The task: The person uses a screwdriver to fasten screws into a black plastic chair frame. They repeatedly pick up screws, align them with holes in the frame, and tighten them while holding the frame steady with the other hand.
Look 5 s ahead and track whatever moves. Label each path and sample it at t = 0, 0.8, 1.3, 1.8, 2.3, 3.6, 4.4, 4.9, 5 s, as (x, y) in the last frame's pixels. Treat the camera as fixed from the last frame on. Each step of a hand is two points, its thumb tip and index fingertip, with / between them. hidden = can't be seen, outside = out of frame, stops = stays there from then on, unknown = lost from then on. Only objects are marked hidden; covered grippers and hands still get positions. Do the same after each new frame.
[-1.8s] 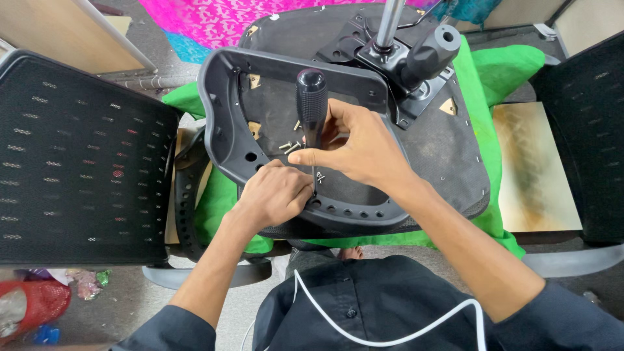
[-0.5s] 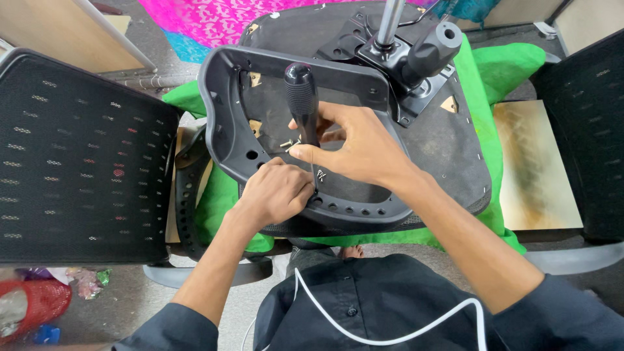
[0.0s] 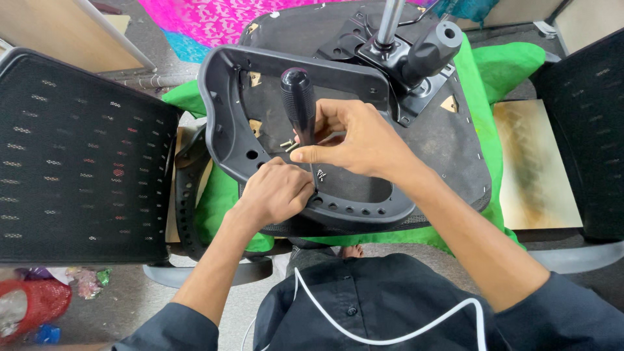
black-handled screwdriver: (302, 120) (304, 118) (318, 113) (301, 119) (309, 117) stops
right hand: (297, 158)/(307, 140) (302, 157)/(292, 131) (299, 155)/(310, 127) (302, 152)/(296, 131) (291, 155)/(324, 136) (291, 151)/(302, 117) (291, 159)/(315, 131) (281, 150)/(294, 121) (282, 135)/(289, 114)

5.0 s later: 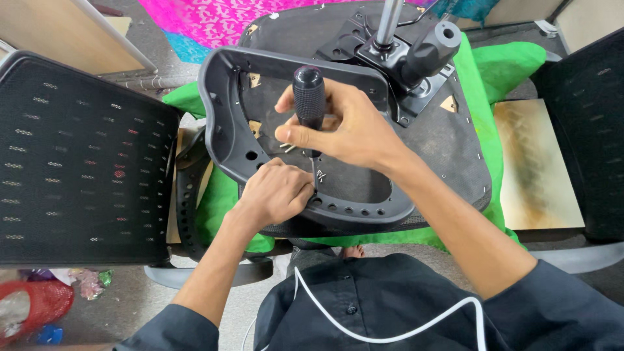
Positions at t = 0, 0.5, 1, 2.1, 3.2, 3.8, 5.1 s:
black-handled screwdriver: (311, 117) (307, 120) (302, 121) (299, 125) stops
right hand: (283, 136)/(290, 114) (282, 71)/(281, 109) (275, 71)/(288, 112) (288, 70)/(279, 111) (276, 79)/(263, 99) (276, 80)/(285, 123) (281, 89)/(289, 131)

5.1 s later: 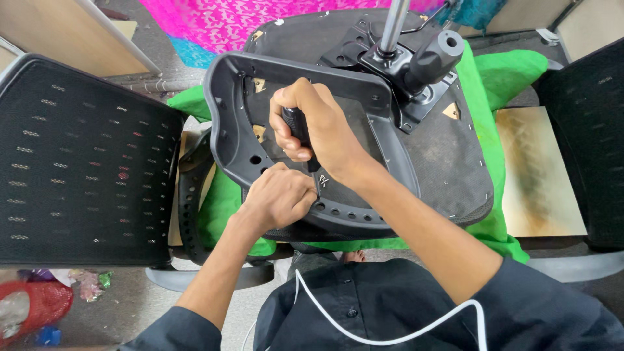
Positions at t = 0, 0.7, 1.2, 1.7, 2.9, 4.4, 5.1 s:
black-handled screwdriver: (300, 131) (287, 130) (298, 128) (295, 129) (293, 122) (303, 130) (290, 128)
right hand: (287, 93)/(294, 134) (286, 89)/(274, 120) (284, 82)/(274, 125) (289, 87)/(281, 122) (247, 113)/(277, 115) (291, 81)/(278, 122) (287, 86)/(287, 133)

